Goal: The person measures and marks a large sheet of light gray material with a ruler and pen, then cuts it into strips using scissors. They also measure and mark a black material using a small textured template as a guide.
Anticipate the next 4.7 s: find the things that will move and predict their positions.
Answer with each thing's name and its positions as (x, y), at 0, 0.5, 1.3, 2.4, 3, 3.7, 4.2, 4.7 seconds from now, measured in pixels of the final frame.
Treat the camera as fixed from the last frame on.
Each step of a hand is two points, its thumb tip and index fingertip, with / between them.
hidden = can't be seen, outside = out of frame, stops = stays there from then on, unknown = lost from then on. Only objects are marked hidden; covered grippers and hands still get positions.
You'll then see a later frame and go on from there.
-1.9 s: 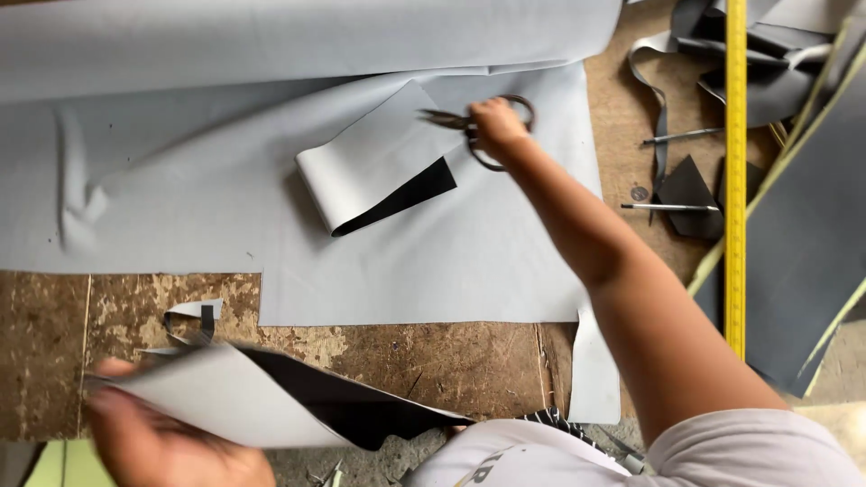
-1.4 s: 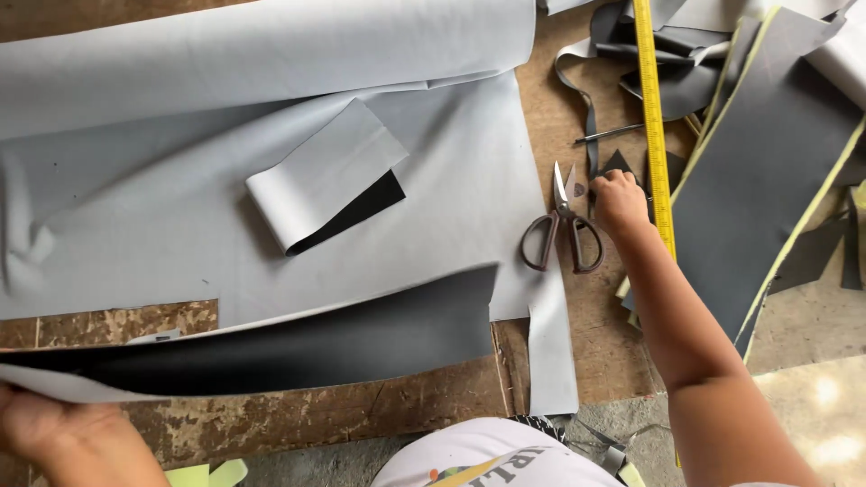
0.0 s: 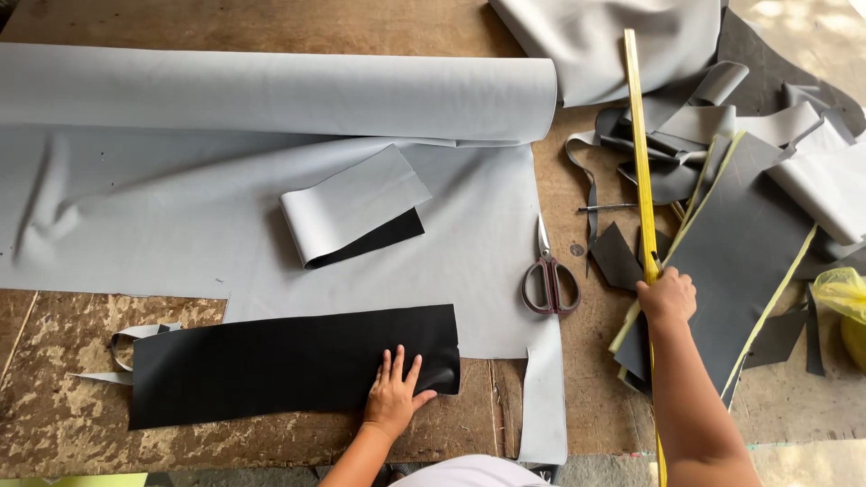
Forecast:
black strip with gray backing: (295, 364) (321, 380) stops
long yellow ruler: (648, 250) (497, 229) (255, 364) (179, 388) (305, 404) (316, 415) (330, 408) (319, 404)
silver and black pen: (655, 260) (574, 307) (482, 391) (429, 427) (488, 396) (487, 404) stops
curled gray scrap strip: (138, 337) (138, 337) (126, 344) (87, 363) hidden hidden hidden hidden
triangular gray scrap: hidden hidden hidden (60, 338) (60, 338) (60, 338) (113, 318) (43, 412)
triangular gray scrap: (106, 377) (106, 377) (106, 377) (106, 377) (169, 372) outside stops
left hand: (436, 389)/(420, 353) (423, 413)/(420, 383) (184, 361)/(155, 334) (53, 388)/(66, 383) (173, 381)/(168, 370) (91, 406)/(69, 393) (82, 354)/(81, 358) outside
right hand: (639, 279)/(664, 278) (554, 314)/(571, 302) (475, 399)/(477, 375) (429, 433)/(427, 422) (499, 410)/(491, 394) (496, 417)/(490, 394) (497, 425)/(493, 398) (490, 415)/(488, 393)

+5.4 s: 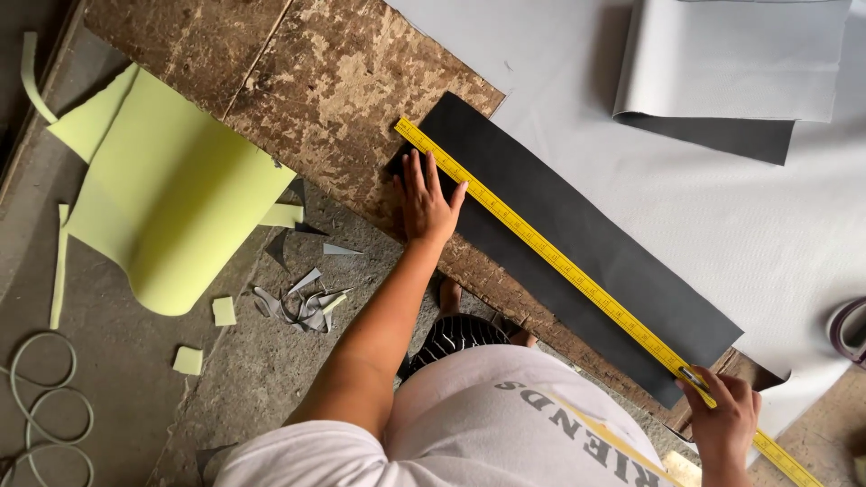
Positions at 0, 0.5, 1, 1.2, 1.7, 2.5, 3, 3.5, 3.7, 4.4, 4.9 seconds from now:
black strip with gray backing: (731, 70) (731, 70) (731, 70) (731, 70) (731, 70) (731, 70) (731, 70) (731, 70) (731, 70) (731, 70) (718, 55)
long yellow ruler: (609, 303) (617, 317) (629, 326) (633, 325) (633, 323) (518, 240) (497, 229) (512, 235) (570, 282) (679, 316) outside
silver and black pen: (694, 379) (690, 387) (741, 426) (739, 422) (740, 420) (532, 156) (440, 131) (493, 191) (612, 299) (738, 377) outside
left hand: (465, 182)/(427, 149) (458, 181)/(428, 155) (457, 178)/(433, 154) (455, 176)/(432, 153) (463, 180)/(432, 154) (468, 194)/(427, 164) (465, 191)/(424, 162) (465, 191)/(426, 162) (466, 189)/(427, 160) (593, 283)/(606, 262) (636, 114)/(639, 82)
right hand: (681, 383)/(693, 366) (680, 388)/(692, 371) (721, 422)/(737, 408) (727, 418)/(739, 407) (730, 416)/(742, 403) (515, 147)/(507, 149) (430, 126)/(418, 129) (472, 180)/(463, 182) (595, 288)/(584, 285) (707, 364)/(717, 375) outside

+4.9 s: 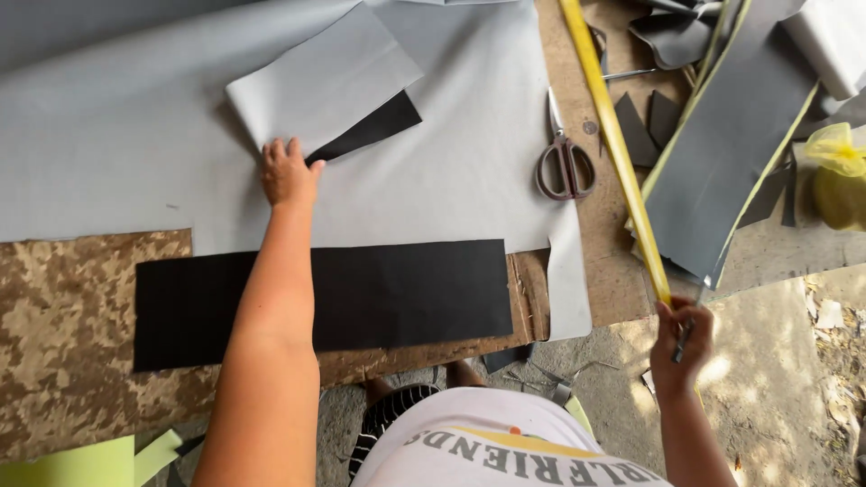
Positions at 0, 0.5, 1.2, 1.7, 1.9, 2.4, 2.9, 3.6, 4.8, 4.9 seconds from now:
black strip with gray backing: (327, 300) (327, 300) (362, 291) (357, 210) (451, 24) (447, 100) stops
black strip with gray backing: (325, 88) (357, 133) (185, 280) (119, 388) (225, 308) (335, 269) (302, 291) (318, 316) stops
long yellow ruler: (633, 203) (625, 182) (459, 237) outside (574, 104) (525, 77) (468, 247) (435, 261) (435, 311) (434, 311)
silver and black pen: (690, 322) (639, 323) (507, 249) (506, 63) (523, 68) (580, 84) (499, 246) (516, 278) (586, 287) (586, 288)
left hand: (319, 159)/(298, 139) (317, 208)/(294, 212) (157, 331)/(149, 315) (106, 394)/(123, 385) (224, 355)/(241, 348) (242, 324)/(238, 333) (127, 321)/(84, 319) (142, 359)/(106, 355) (199, 342)/(144, 345) (197, 342)/(144, 345)
right hand: (662, 304)/(676, 315) (604, 311)/(631, 314) (479, 273)/(494, 269) (510, 91)/(508, 87) outside (531, 133)/(553, 135) (468, 258)/(484, 253) (492, 303)/(491, 273) (555, 297)/(558, 281) (554, 296)/(557, 281)

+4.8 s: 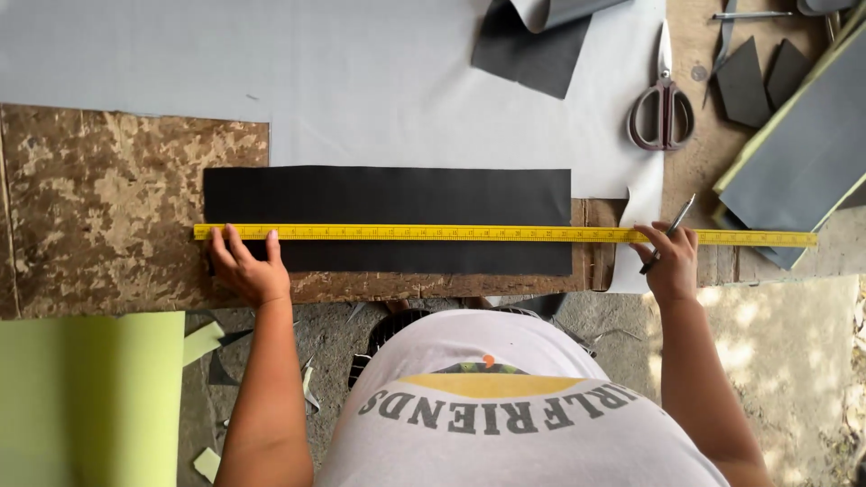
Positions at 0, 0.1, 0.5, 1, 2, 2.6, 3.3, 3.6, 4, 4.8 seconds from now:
black strip with gray backing: (388, 219) (388, 219) (388, 219) (388, 219) (388, 219) (388, 219) (388, 219) (368, 213) outside (415, 244)
long yellow ruler: (506, 234) (506, 233) (504, 229) (471, 239) (505, 233) (555, 116) (561, 82) stops
silver and black pen: (668, 233) (668, 234) (670, 227) (385, 186) (612, 241) (640, 158) (791, 80) (803, 66) (811, 68) (612, 243)
small black textured template: (741, 85) (741, 85) (741, 85) (741, 85) (741, 85) (741, 85) (741, 85) (733, 68) (750, 56) (554, 239)
left hand: (274, 228)/(227, 221) (272, 228)/(227, 221) (276, 228)/(229, 221) (287, 234)/(237, 230) (278, 231)/(229, 231) (550, 274)/(545, 212) (547, 270)/(533, 221) (469, 215)/(469, 214) outside (408, 362)/(418, 358)
right hand: (630, 239)/(638, 223) (630, 238)/(637, 223) (632, 236)/(638, 218) (394, 186)/(388, 191) (603, 232)/(590, 237) (609, 177)/(622, 171) (704, 95)/(751, 86) (707, 91)/(758, 82) (725, 73)/(775, 74) (544, 263)/(590, 250)

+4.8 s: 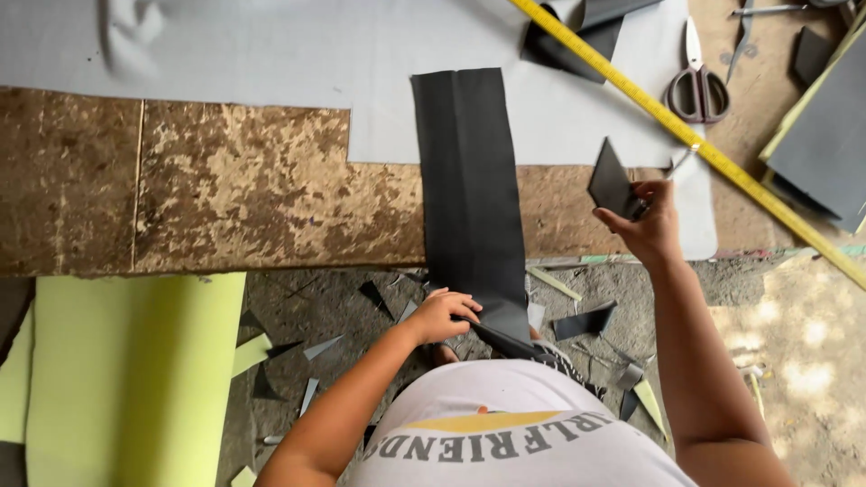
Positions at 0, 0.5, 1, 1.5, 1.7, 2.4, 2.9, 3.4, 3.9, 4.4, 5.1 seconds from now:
black strip with gray backing: (474, 216) (470, 190) (469, 179) stops
silver and black pen: (668, 177) (521, 140) (512, 87) (510, 85) (511, 82) (510, 83) (509, 83) (508, 82) (505, 84) (505, 84) (521, 130)
small black textured template: (612, 181) (486, 172) (461, 115) (461, 115) (459, 112) (457, 112) (458, 112) (464, 114) (466, 112) (466, 112) (473, 125)
left hand: (469, 324)/(479, 321) (474, 325)/(484, 303) (417, 132)/(412, 117) (425, 120)/(418, 104) (427, 118)/(417, 98) (428, 118)/(419, 99) (429, 118)/(419, 99) (440, 120)/(445, 112) (442, 123)/(448, 112) (441, 123)/(449, 110) (447, 131)/(466, 112)
right hand: (603, 206)/(647, 189) (498, 204)/(509, 167) (475, 141)/(496, 110) (470, 131)/(491, 108) (469, 128)/(490, 106) (466, 127)/(490, 106) (467, 128)/(489, 107) (468, 126)/(489, 106) (468, 126)/(489, 107) (468, 127)/(488, 110) (512, 111)/(500, 112)

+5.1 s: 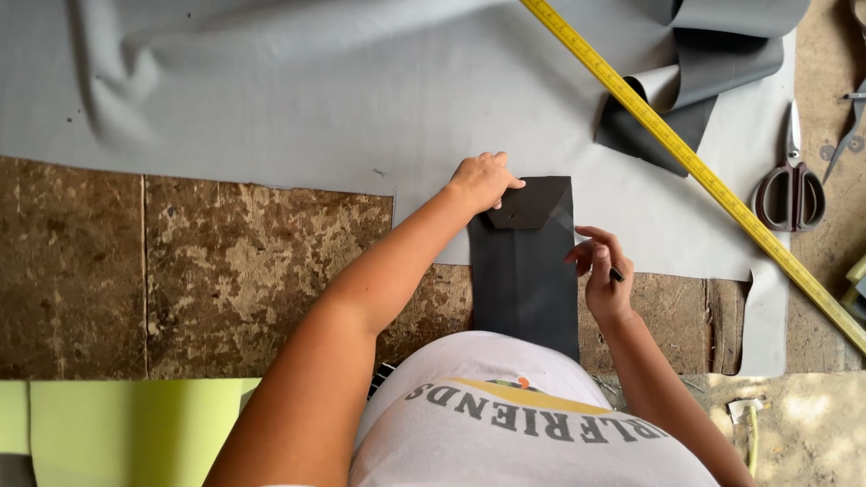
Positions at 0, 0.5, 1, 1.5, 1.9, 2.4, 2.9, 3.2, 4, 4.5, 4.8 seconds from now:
silver and black pen: (604, 264) (499, 223) (523, 252) (605, 211) (592, 198) (601, 417) (602, 244) (603, 194) (592, 192) stops
small black textured template: (526, 203) (531, 193) (524, 204) (523, 205) (523, 201) (514, 199) (520, 224) (518, 218) (520, 202) stops
left hand: (495, 206)/(519, 187) (499, 203)/(520, 182) (500, 213)/(523, 184) (497, 214)/(517, 186) (497, 205)/(515, 182) (490, 229)/(500, 174) (502, 263)/(507, 225) (481, 246)/(484, 219) (489, 229)/(488, 206) stops
right hand: (596, 242)/(577, 232) (483, 214)/(484, 209) (517, 245)/(512, 249) (605, 200)/(593, 204) (589, 191)/(578, 193) (633, 433)/(628, 406) unknown

